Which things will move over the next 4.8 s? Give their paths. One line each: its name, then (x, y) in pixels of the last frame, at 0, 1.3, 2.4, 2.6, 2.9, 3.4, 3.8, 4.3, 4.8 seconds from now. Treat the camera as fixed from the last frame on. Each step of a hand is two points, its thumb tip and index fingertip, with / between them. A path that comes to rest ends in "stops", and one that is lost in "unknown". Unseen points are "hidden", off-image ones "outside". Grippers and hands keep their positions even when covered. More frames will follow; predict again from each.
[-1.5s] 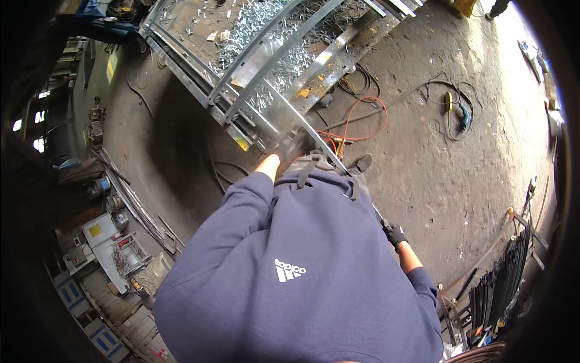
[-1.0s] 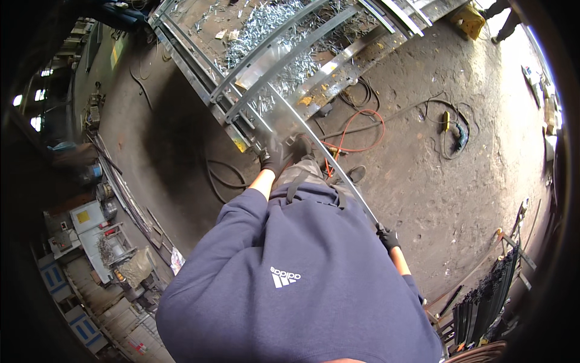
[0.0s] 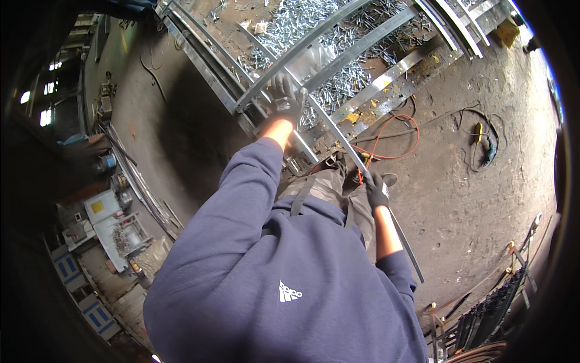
long galvanized metal tube: (324, 116) (280, 65) (274, 62) (275, 60) (274, 60) (273, 59) (259, 51) stops
long galvanized metal tube: hidden hidden hidden hidden hidden hidden hidden (364, 1) (387, 103)
left hand: (305, 90)/(286, 74) (303, 79)/(278, 64) unknown
right hand: (365, 179)/(369, 171) (357, 158)/(357, 161) (357, 159)/(359, 162) (358, 160)/(359, 162) (357, 160)/(358, 164) (342, 147)/(343, 144) (404, 71)/(411, 66) (405, 73)/(407, 75) (433, 247)/(434, 251)

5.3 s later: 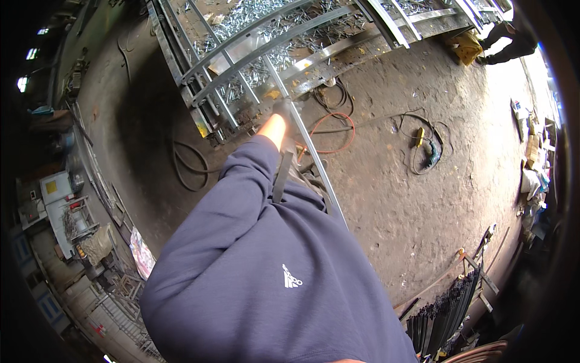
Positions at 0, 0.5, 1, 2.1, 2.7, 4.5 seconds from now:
long galvanized metal tube: (305, 136) (307, 128) (310, 129) (236, 21) (232, 16) (237, 8)
left hand: (288, 98)/(293, 100) (289, 93)/(293, 95) (282, 103)/(284, 108) (255, 43)/(241, 32) (246, 36)/(242, 47) (232, 53)/(233, 51)
right hand: (353, 259)/(353, 261) (363, 250)/(364, 258) (360, 226)/(359, 237) (326, 160)/(326, 167) (309, 132)/(308, 138) (316, 67)/(320, 69)

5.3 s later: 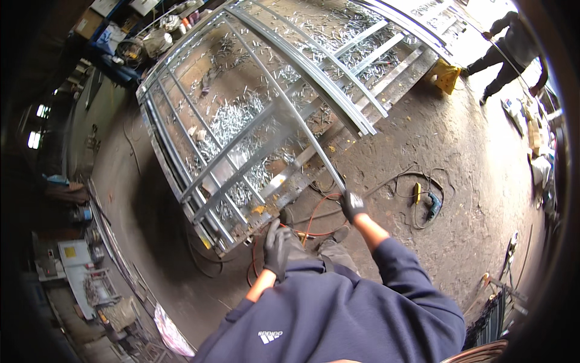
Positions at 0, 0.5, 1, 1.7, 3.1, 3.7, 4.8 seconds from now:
long galvanized metal tube: (285, 98) (326, 202) (316, 227) (317, 224) (296, 201) (245, 138) (227, 114)
left hand: (283, 233)/(278, 222) (311, 193)/(321, 200) (284, 192)/(293, 195) (273, 188)/(274, 184) (256, 158)/(250, 153) (251, 153)/(238, 141) (247, 130)/(243, 135)
right hand: (344, 198)/(346, 197) (385, 287)/(386, 293) (384, 311)/(388, 318) (378, 294)/(379, 300) (366, 282)/(366, 288) (299, 208)/(304, 195) (304, 205)/(301, 206)

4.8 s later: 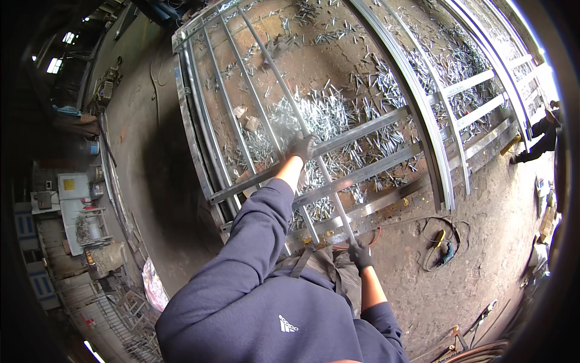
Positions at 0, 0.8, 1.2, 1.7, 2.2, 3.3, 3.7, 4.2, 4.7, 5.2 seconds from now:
long galvanized metal tube: (295, 109) (295, 111) (294, 118) (283, 107) stops
long galvanized metal tube: hidden hidden hidden (409, 86) (399, 147) (387, 264) (388, 268) (381, 257) (384, 251) (367, 199)
left hand: (312, 134)/(304, 135) (312, 133)/(301, 130) (310, 141)/(300, 129) (308, 235)/(301, 221) (361, 265)/(360, 256) (371, 208)/(372, 209) (369, 205)/(372, 207) (371, 214)/(367, 212) (383, 238)/(379, 232) (358, 204)/(357, 195)
right hand: (353, 245)/(349, 244) (348, 233)/(345, 236) (392, 242)/(394, 239) (430, 189)/(431, 189) (404, 236)/(397, 236) (396, 347)/(394, 350) (395, 344)/(394, 348) (396, 327)/(394, 331) (397, 315)/(394, 320) (389, 280)/(389, 281)

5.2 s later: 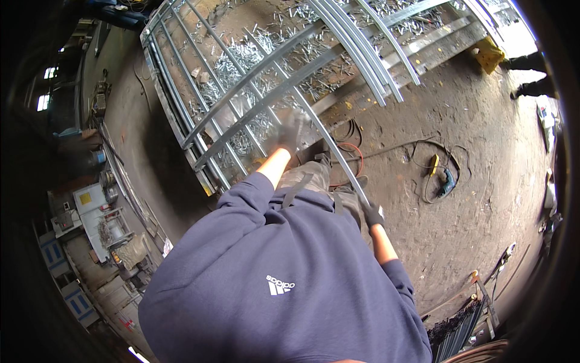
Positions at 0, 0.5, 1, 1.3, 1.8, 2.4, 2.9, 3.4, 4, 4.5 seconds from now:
long galvanized metal tube: (308, 111) (275, 67) (264, 53) (262, 52) (259, 46) (260, 49) (255, 49) stops
long galvanized metal tube: hidden hidden hidden hidden hidden hidden outside (315, 14) (367, 103) (371, 131)
left hand: (300, 117)/(299, 110) (274, 66)/(263, 62) (275, 61)/(264, 64) (275, 66)/(265, 64) (274, 63)/(271, 66) (274, 78)/(267, 70) (289, 139)/(287, 125) (302, 168)/(294, 155) (367, 139)/(369, 146) (385, 143)/(386, 149)
right hand: (361, 198)/(364, 201) (364, 214)/(366, 219) (343, 162)/(342, 171) (343, 162)/(342, 173) (343, 162)/(342, 173) (320, 123)/(326, 129) (378, 94)/(370, 78) (362, 95)/(360, 90) (412, 216)/(411, 224) (421, 244)/(420, 252)

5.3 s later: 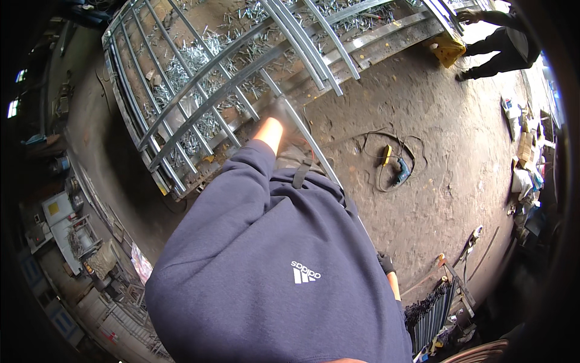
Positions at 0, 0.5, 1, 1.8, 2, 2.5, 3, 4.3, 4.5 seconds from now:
long galvanized metal tube: (317, 152) (314, 151) (307, 143) (273, 83) (251, 59) (236, 42) (226, 29) stops
left hand: (283, 94)/(286, 94) (279, 100)/(279, 98) (262, 113)/(265, 110) (253, 118)/(255, 115) (246, 90)/(239, 83) (240, 45)/(230, 45) (245, 47)/(242, 50) (243, 55)/(236, 48) (232, 81)/(228, 74)
right hand: (375, 249)/(374, 257) (360, 236)/(360, 242) (360, 232)/(360, 241) (323, 159)/(327, 160) (303, 114)/(307, 104) (332, 178)/(331, 184) (306, 137)/(305, 140) (292, 121)/(295, 127) (285, 108)/(290, 113)

